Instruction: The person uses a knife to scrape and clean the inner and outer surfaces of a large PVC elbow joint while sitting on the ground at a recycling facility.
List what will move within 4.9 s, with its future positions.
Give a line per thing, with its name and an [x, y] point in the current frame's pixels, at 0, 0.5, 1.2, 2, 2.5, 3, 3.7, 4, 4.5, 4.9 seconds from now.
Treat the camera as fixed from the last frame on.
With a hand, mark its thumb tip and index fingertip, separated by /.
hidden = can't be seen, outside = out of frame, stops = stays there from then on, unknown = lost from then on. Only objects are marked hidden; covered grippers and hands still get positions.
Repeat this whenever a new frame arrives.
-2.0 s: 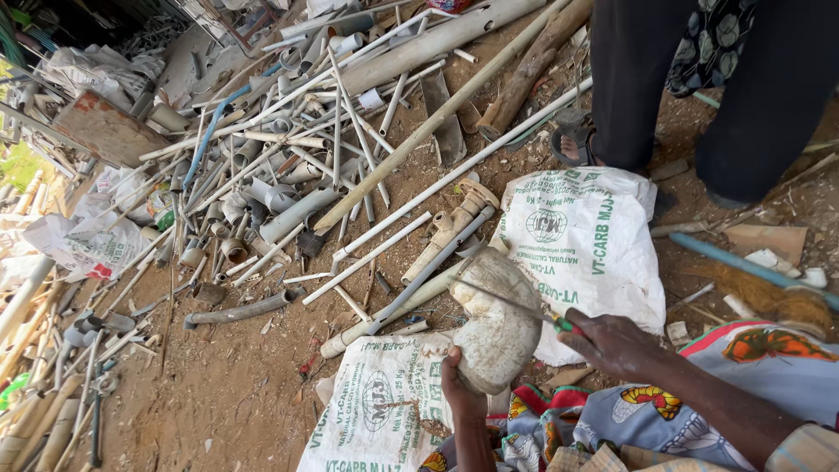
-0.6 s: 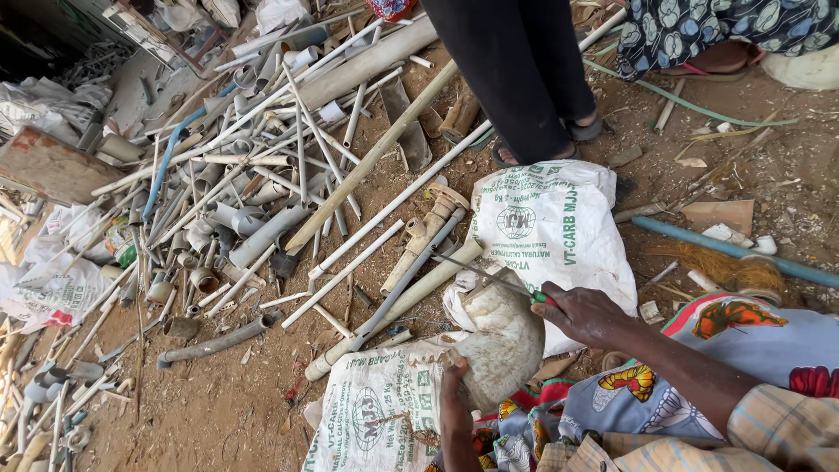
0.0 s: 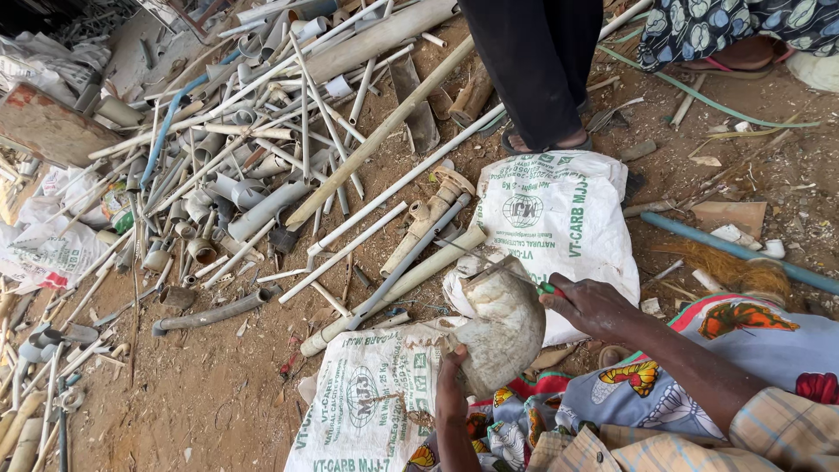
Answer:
large dirty white PVC elbow joint: [506, 328] [499, 333] [480, 316] [516, 343] [605, 331] [564, 358] [568, 350] [557, 358] [541, 331] [534, 333]
long knife with green and red handle: [519, 277] [515, 282] [522, 306] [525, 352] [519, 307] [587, 211] [580, 248] [521, 293] [539, 282] [537, 280]
left hand: [456, 350]/[468, 342] [447, 355]/[456, 348] [437, 354]/[456, 327] [488, 341]/[508, 332] [538, 328]/[545, 317] [570, 415]/[554, 392] [581, 346]/[559, 323] [566, 346]/[545, 322] [565, 348]/[541, 330] [550, 334]/[540, 332]
right hand: [543, 300]/[550, 288] [539, 307]/[547, 295] [528, 323]/[536, 324] [521, 356]/[539, 361] [530, 322]/[548, 319] [590, 243]/[573, 254] [567, 259]/[566, 262] [539, 323]/[545, 301] [544, 308]/[556, 292] [540, 308]/[552, 292]

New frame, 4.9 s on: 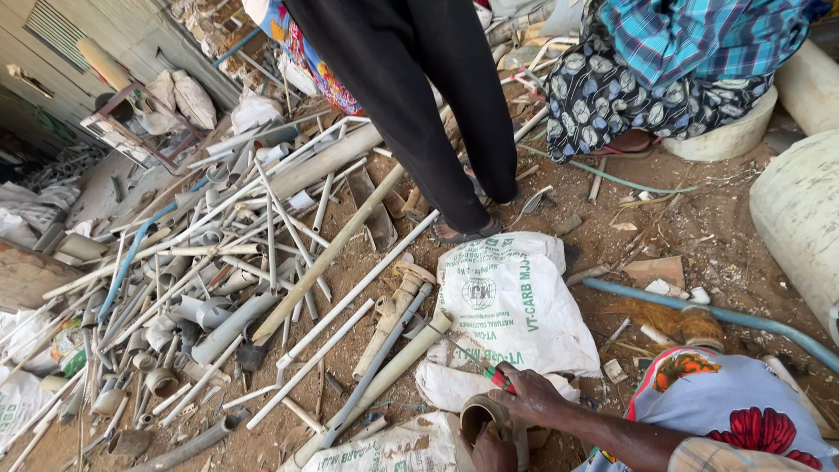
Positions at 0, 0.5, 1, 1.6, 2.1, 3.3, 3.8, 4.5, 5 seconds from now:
large dirty white PVC elbow joint: [496, 422] [502, 424] [509, 427] [499, 437] [520, 471] [507, 471] [416, 443] [416, 427] [421, 441]
long knife with green and red handle: [485, 367] [490, 374] [457, 353] [473, 406] [468, 421] [474, 431] [461, 393] [437, 467] [449, 440]
left hand: [510, 421]/[502, 420] [519, 433]/[507, 434] [525, 435]/[514, 453] [520, 438]/[510, 447] [513, 440]/[509, 440] [474, 431]/[504, 424] outside/[394, 462] outside outside/[400, 467]
right hand: [492, 396]/[501, 377] [496, 401]/[506, 385] [477, 385]/[469, 377] [494, 430]/[502, 414] [491, 443]/[497, 423] [493, 453]/[498, 439] [466, 394]/[476, 401] outside/[473, 469] [470, 464]/[485, 458]

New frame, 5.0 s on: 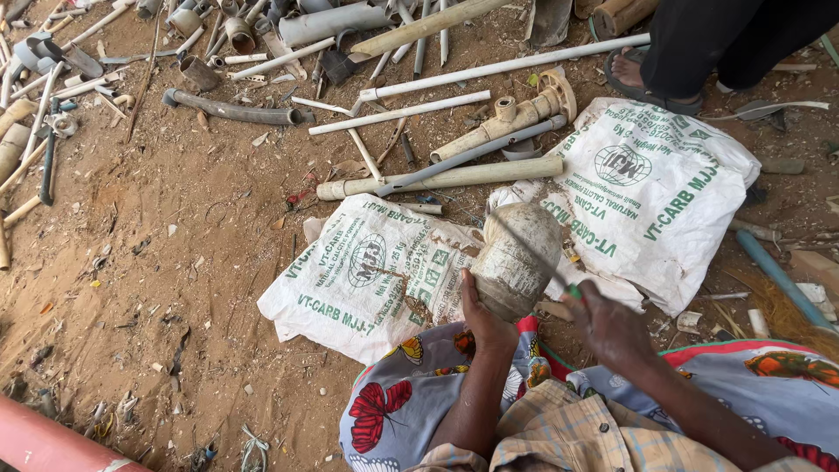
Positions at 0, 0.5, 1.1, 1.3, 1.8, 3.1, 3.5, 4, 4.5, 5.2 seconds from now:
long knife with green and red handle: [551, 271] [527, 304] [533, 292] [560, 277] [542, 292] [528, 290] [533, 286] [531, 286] [533, 306] [529, 302]
left hand: [462, 275]/[481, 264] [466, 271]/[487, 258] [476, 266]/[495, 253] [484, 275]/[503, 266] [467, 272]/[492, 260] [458, 269]/[472, 265] [463, 263]/[488, 252] [442, 268]/[480, 254] [443, 270]/[488, 243] [449, 271]/[481, 251]
right hand: [566, 304]/[577, 305] [557, 326]/[565, 314] [562, 318]/[573, 314] [572, 300]/[581, 304] [568, 304]/[576, 306] [556, 305]/[564, 303] [556, 308]/[566, 295] [557, 316]/[560, 291] [558, 328]/[566, 317] [549, 324]/[562, 310]

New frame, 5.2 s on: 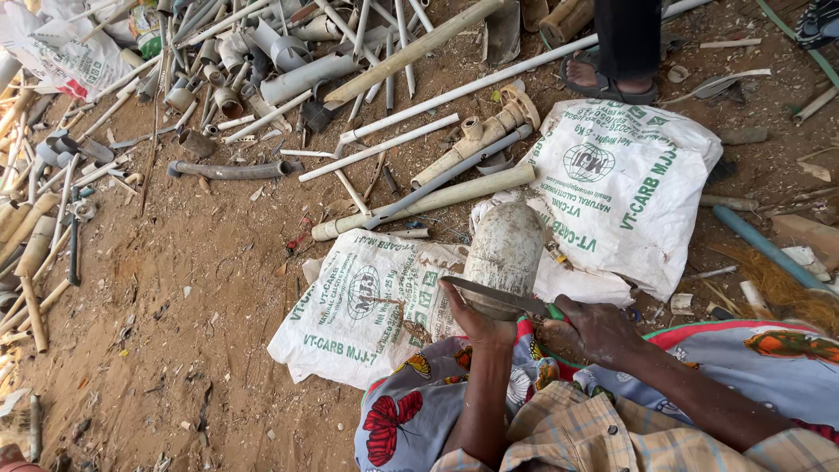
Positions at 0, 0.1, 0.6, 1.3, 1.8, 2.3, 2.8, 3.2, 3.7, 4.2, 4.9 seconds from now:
long knife with green and red handle: [526, 304] [535, 286] [528, 302] [527, 305] [533, 312] [529, 314] [533, 288] [534, 288] [530, 298] [530, 318] [530, 319]
right hand: [548, 324]/[560, 308] [558, 308]/[568, 303] [548, 323]/[562, 311] [546, 325]/[555, 314] [556, 331]/[557, 316] [550, 333]/[558, 323] [552, 313]/[561, 310] [553, 311]/[564, 305] [548, 317]/[560, 311] [546, 337]/[554, 320] [548, 336]/[551, 317]

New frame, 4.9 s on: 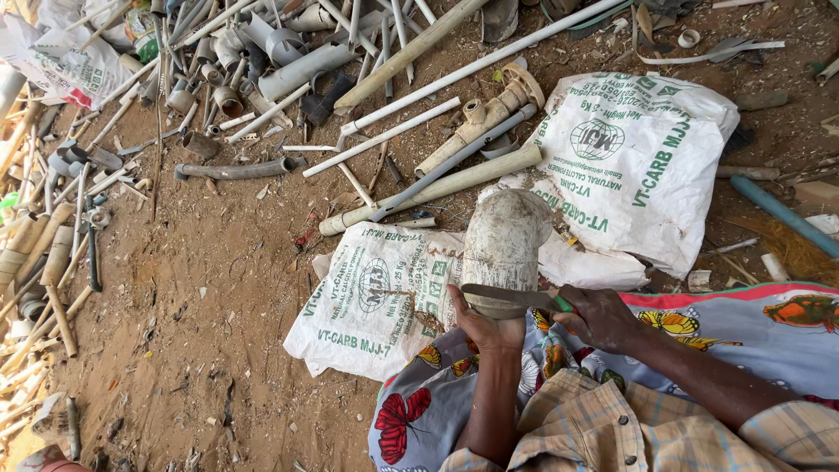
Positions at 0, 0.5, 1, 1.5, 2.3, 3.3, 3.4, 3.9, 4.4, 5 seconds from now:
large dirty white PVC elbow joint: [502, 248] [499, 250] [513, 255] [512, 259] [509, 257] [514, 250] [513, 250] [524, 261] [524, 257] [513, 246]
long knife with green and red handle: [536, 300] [531, 299] [539, 275] [555, 246] [534, 279] [545, 275] [543, 274] [572, 244] [567, 245] [553, 266]
left hand: [447, 285]/[481, 255] [445, 285]/[472, 258] [455, 286]/[481, 262] [473, 285]/[491, 267] [462, 282]/[480, 267] [483, 274]/[502, 279] [483, 276]/[502, 280] [491, 282]/[505, 274] [495, 280]/[507, 279] [502, 284]/[489, 274]
right hand: [556, 317]/[559, 297] [551, 318]/[559, 299] [559, 298]/[570, 283] [567, 268]/[585, 260] [551, 302]/[568, 296] [563, 300]/[569, 291] [562, 297]/[563, 290] [579, 253]/[594, 259] [578, 264]/[590, 268] [571, 289]/[585, 286]

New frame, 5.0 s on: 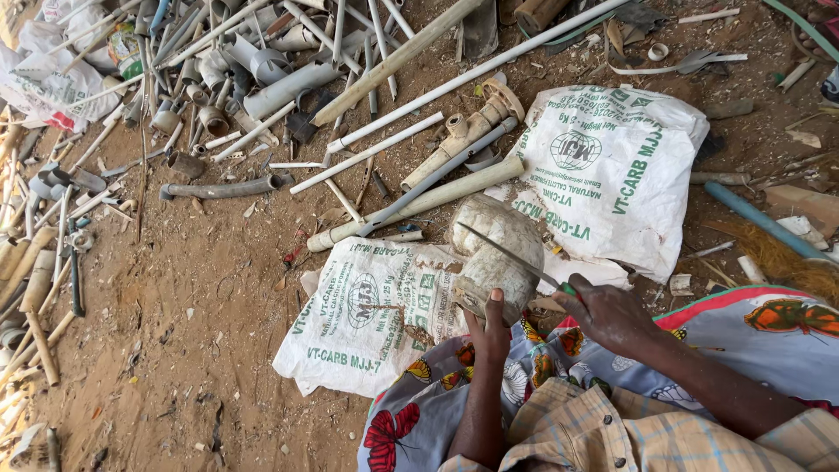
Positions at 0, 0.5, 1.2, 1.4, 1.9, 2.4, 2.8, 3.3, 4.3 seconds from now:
large dirty white PVC elbow joint: [503, 257] [524, 258] [508, 257] [503, 255] [513, 261] [513, 258] [499, 252] [499, 260] [506, 258]
long knife with green and red handle: [543, 275] [575, 231] [568, 248] [556, 258] [565, 246] [559, 238] [539, 280] [535, 272] [537, 269]
left hand: [494, 295]/[481, 286] [489, 306]/[473, 299] [444, 297]/[462, 273] [440, 296]/[461, 271] [453, 301]/[465, 278] [452, 294]/[467, 274] [451, 290]/[470, 267] [458, 290]/[473, 273] [469, 286]/[483, 288]
right hand: [560, 298]/[575, 294] [588, 251]/[597, 256] [590, 270]/[589, 259] [581, 279]/[583, 268] [585, 269]/[593, 252] [581, 262]/[588, 257] [558, 295]/[555, 298] [563, 291]/[569, 302] [563, 280]/[561, 282]

